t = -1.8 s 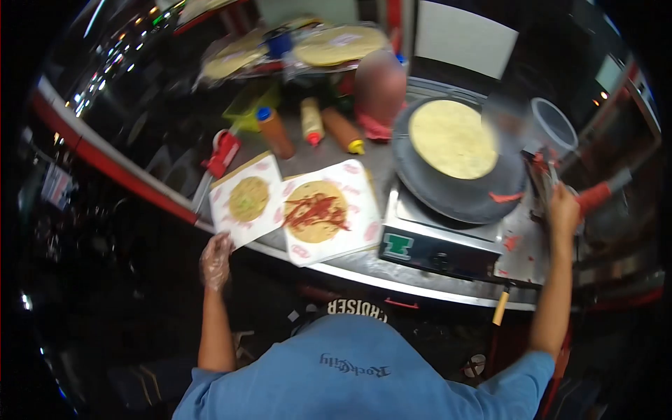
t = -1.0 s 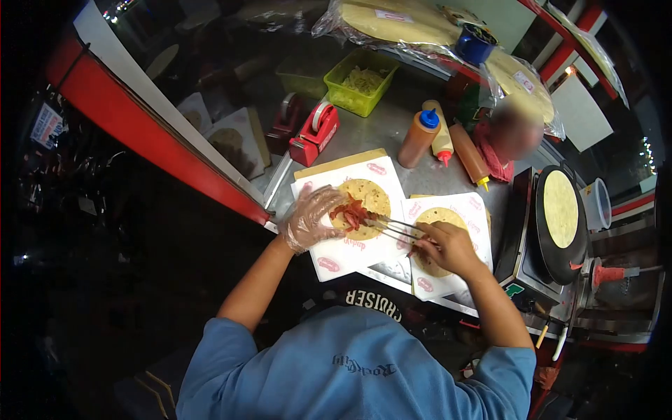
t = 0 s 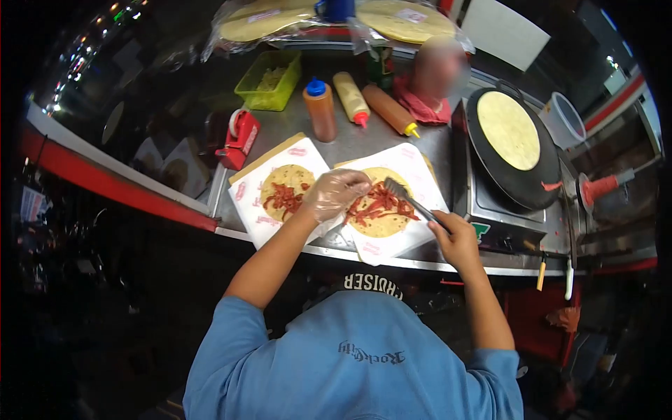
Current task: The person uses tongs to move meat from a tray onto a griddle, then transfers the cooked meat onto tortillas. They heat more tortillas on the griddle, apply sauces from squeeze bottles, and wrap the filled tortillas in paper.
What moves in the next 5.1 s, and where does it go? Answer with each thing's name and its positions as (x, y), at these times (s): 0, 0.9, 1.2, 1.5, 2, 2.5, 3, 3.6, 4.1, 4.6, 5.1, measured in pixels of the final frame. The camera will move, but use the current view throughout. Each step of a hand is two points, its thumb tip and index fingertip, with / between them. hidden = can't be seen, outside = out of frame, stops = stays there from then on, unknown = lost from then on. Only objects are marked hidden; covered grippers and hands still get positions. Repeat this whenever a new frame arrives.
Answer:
metal tongs: (417, 206) (428, 235) (528, 198) (576, 190) (571, 105) (570, 164) hidden hidden hidden (557, 219) (557, 219)
large plain tortilla: (508, 130) (508, 130) (508, 130) (508, 130) (527, 85) (502, 121) stops
mayonnaise squeeze bottle with red cap: (351, 99) (351, 99) (351, 99) (351, 99) (351, 99) (351, 99) (351, 99) (355, 98) (515, 296) (537, 302) (538, 298)
left hand: (365, 185)/(364, 181) (358, 193)/(357, 183) (412, 221)/(418, 207) (402, 234)/(396, 216) (412, 278)/(414, 261) (379, 279)/(382, 263) (327, 106)/(291, 83) (285, 141)/(271, 119) (325, 193)/(326, 189) (287, 185)/(281, 176) (319, 202)/(315, 196)
right hand: (434, 223)/(436, 212) (438, 261)/(447, 247) (531, 236)/(538, 221) (580, 208)/(577, 207) (575, 118)/(567, 117) (572, 165)/(570, 175) (549, 170)/(549, 164) (349, 98)/(359, 85) (504, 287)/(523, 286) (530, 293)/(542, 294) (541, 304)/(548, 284)

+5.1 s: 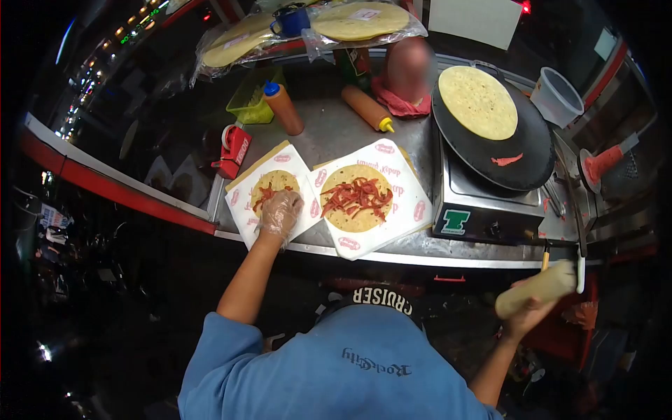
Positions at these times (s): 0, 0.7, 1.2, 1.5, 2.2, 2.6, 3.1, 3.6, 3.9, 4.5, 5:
mayonnaise squeeze bottle with red cap: (536, 291) (409, 175) (386, 160) (380, 140) (369, 138) (343, 153) (360, 157) (287, 142) (270, 127) (263, 154) (261, 135)
left hand: (299, 202)/(295, 196) (244, 216)/(242, 204) (280, 288)/(280, 284) (286, 295)/(286, 293) (282, 298)/(282, 297) (279, 291)/(280, 292) (274, 302)/(275, 302) (259, 307)/(263, 309) (263, 326)/(266, 328) (259, 301)/(261, 300) (263, 299)/(264, 298)
right hand: (535, 297)/(546, 275) (392, 169)/(404, 157) (366, 145)/(381, 135) (357, 130)/(368, 126) (334, 139)/(345, 128) (334, 142)/(344, 130) (347, 137)/(360, 127) (257, 146)/(267, 138) (239, 136)/(251, 125) (233, 156)/(242, 143) (230, 145)/(238, 135)

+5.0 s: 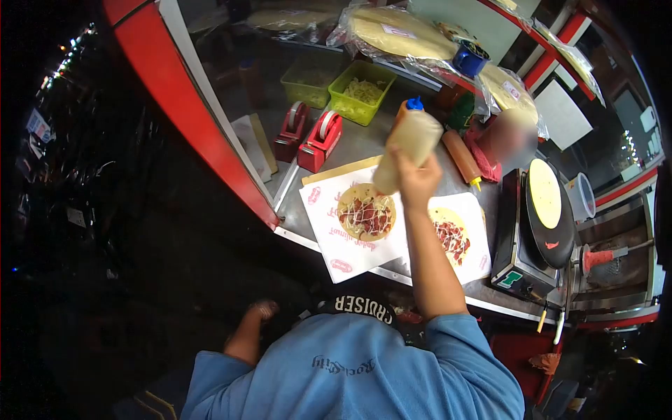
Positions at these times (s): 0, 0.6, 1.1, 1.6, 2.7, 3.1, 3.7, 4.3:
metal tongs: hidden hidden hidden hidden (587, 262) (574, 220) (572, 229) (568, 231)
large plain tortilla: (544, 193) (544, 193) (544, 193) (544, 193) (544, 193) (544, 194) (540, 197) (564, 204)
mayonnaise squeeze bottle with red cap: (406, 153) (412, 157) (478, 207) (467, 195) (435, 162) stops
left hand: (275, 301)/(274, 300) (287, 293)/(287, 292) (297, 289)/(294, 288) (406, 298)/(409, 301) (435, 332)/(424, 325) (435, 332)/(423, 321) (381, 244)/(379, 246) (334, 203)/(328, 196)
right hand: (386, 152)/(394, 145) (404, 146)/(411, 141) (480, 195)/(488, 191) (478, 184)/(475, 188) (593, 274)/(598, 266) (579, 223)/(576, 231) (582, 234)/(579, 240) (573, 253)/(576, 241)

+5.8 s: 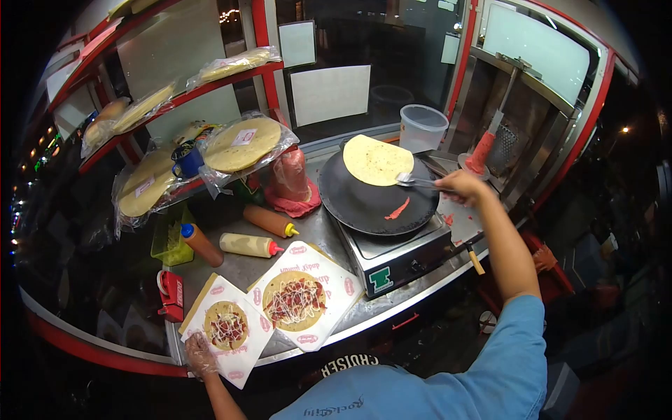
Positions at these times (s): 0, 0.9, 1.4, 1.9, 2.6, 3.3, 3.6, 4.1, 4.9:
metal tongs: (423, 183) (427, 192) (450, 194) (462, 215) (462, 218) (462, 218) hidden hidden hidden
small filled tortilla: (226, 325) (226, 325) (226, 325) (226, 325) (226, 325) (226, 325) (226, 323) (219, 329) (233, 350)
large plain tortilla: (378, 161) (365, 174) stops
small bunch of red meat strips: (227, 329) (227, 329) (227, 329) (227, 329) (227, 329) (227, 329) (227, 329) (232, 335) (242, 345)
black stove knob: (416, 267) (416, 267) (416, 267) (416, 267) (417, 266) (401, 275) hidden hidden hidden
left hand: (199, 334)/(196, 334) (197, 334)/(196, 332) (198, 335)/(195, 332) (201, 341)/(196, 331) (200, 334)/(201, 329) (211, 336)/(209, 331) (216, 342)/(214, 335) (221, 336)/(217, 327) (230, 358)/(228, 347)
right hand: (437, 180)/(440, 190) (441, 205)/(442, 192) (461, 203)/(461, 201) (466, 223)/(473, 217) (417, 271)/(421, 264) (341, 310)/(339, 303) (209, 290)/(215, 276) (217, 319)/(209, 312) (241, 378)/(228, 374)

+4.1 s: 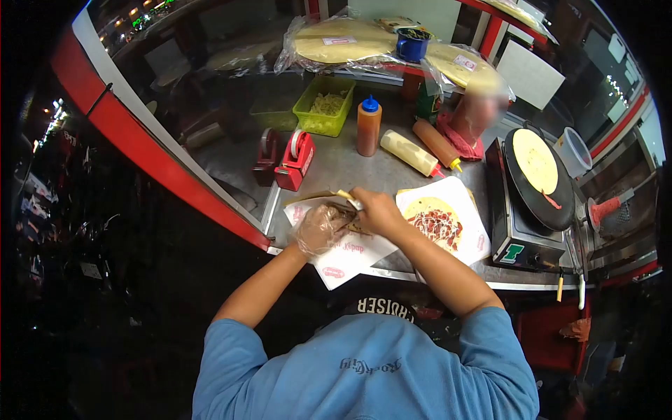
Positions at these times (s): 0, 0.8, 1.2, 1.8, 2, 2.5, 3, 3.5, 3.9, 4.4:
small filled tortilla: (349, 218) (352, 247) (349, 246) (343, 245) (344, 243) hidden hidden hidden hidden hidden
white wrapping paper with red print: (340, 229) (344, 226) (343, 227) (342, 227) (342, 226) (344, 216) (335, 228) (339, 240) (334, 228) (337, 215)
small bunch of red meat strips: (357, 231) (361, 246) hidden hidden hidden hidden hidden hidden hidden hidden
left hand: (346, 227)/(349, 215) (339, 254)/(344, 240) (332, 253)/(344, 244) (327, 259)/(332, 246) (330, 256)/(331, 247) (344, 228)/(333, 223) (330, 236)/(316, 229) (328, 254)/(322, 238) (326, 235)/(323, 223) (327, 217)/(331, 207)
right hand: (358, 207)/(353, 197) (348, 280)/(336, 270) (346, 274)/(342, 267) (347, 262)/(347, 258) (348, 257)/(350, 253) (351, 236)/(350, 230) (357, 229)/(353, 223) (347, 251)/(341, 236) (347, 232)/(349, 223) (352, 217)/(349, 211)

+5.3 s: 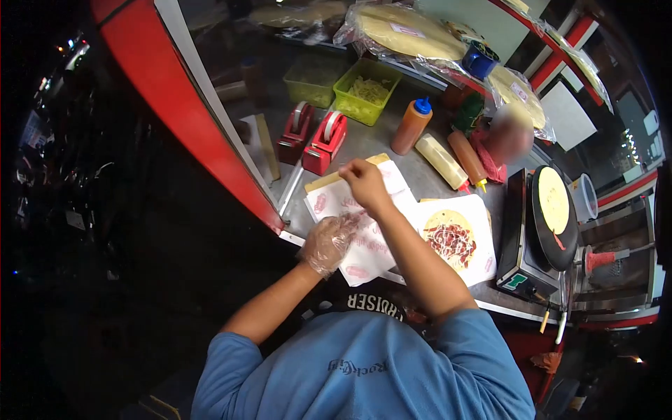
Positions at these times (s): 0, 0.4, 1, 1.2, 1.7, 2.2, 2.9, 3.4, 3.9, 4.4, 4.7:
metal tongs: hidden hidden hidden hidden hidden hidden (589, 287) (583, 276) (613, 219) (588, 270) (593, 273)
large plain tortilla: (553, 199) (553, 199) (553, 199) (553, 199) (553, 199) (553, 199) (553, 199) (553, 199) (565, 187) (553, 196) (553, 196)
white wrapping paper with red print: (355, 222) (362, 226) (380, 201) (383, 181) (351, 230) (355, 229) (358, 207) stops
single red meat strip: (559, 241) (559, 241) (559, 241) (559, 241) (559, 241) (559, 241) (559, 241) (559, 241) (559, 241) (561, 244) (573, 232)
left hand: (352, 233)/(356, 218) (358, 232)/(359, 216) (389, 197)/(386, 181) (377, 185)/(375, 174) (345, 224)/(343, 225) (346, 228)/(342, 228) (363, 201)/(350, 198) (429, 225)/(419, 222) (424, 226)/(415, 222) (433, 229)/(418, 224) (425, 226)/(416, 222)
right hand: (340, 169)/(342, 175) (367, 217)/(369, 232) (384, 191)/(393, 177) (389, 182)/(401, 181) (328, 151)/(331, 155) (337, 171)/(337, 172) (482, 241)/(487, 229) (572, 285)/(575, 280) (593, 206)/(590, 211) (575, 273)/(579, 267) (584, 277)/(582, 281)

